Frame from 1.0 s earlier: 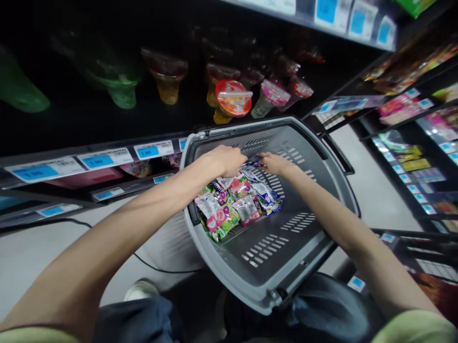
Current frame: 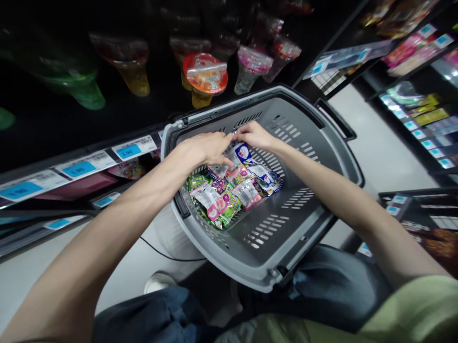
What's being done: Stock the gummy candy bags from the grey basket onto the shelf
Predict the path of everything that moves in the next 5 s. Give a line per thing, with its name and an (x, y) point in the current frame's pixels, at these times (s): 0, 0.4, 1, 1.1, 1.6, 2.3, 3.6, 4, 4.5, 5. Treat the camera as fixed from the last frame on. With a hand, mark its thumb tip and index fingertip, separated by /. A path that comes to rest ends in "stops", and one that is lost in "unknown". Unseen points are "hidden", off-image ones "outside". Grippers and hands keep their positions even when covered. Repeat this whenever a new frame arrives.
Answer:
blue and white blueberry QQ gummy bag: (242, 152) (235, 127) (237, 121) (239, 121) (241, 118) stops
left hand: (233, 166)/(233, 142) (232, 149)/(237, 116) (239, 110)/(239, 104) (236, 103)/(237, 106) (240, 89)/(238, 106) (235, 84)/(235, 107) (232, 69)/(230, 107) stops
right hand: (238, 139)/(233, 142) (241, 111)/(237, 116) (246, 99)/(243, 106) (250, 95)/(246, 105) (259, 92)/(253, 108) (261, 91)/(256, 110) (272, 89)/(259, 114) (274, 88)/(263, 116) (275, 87)/(263, 116) (275, 88)/(266, 118)

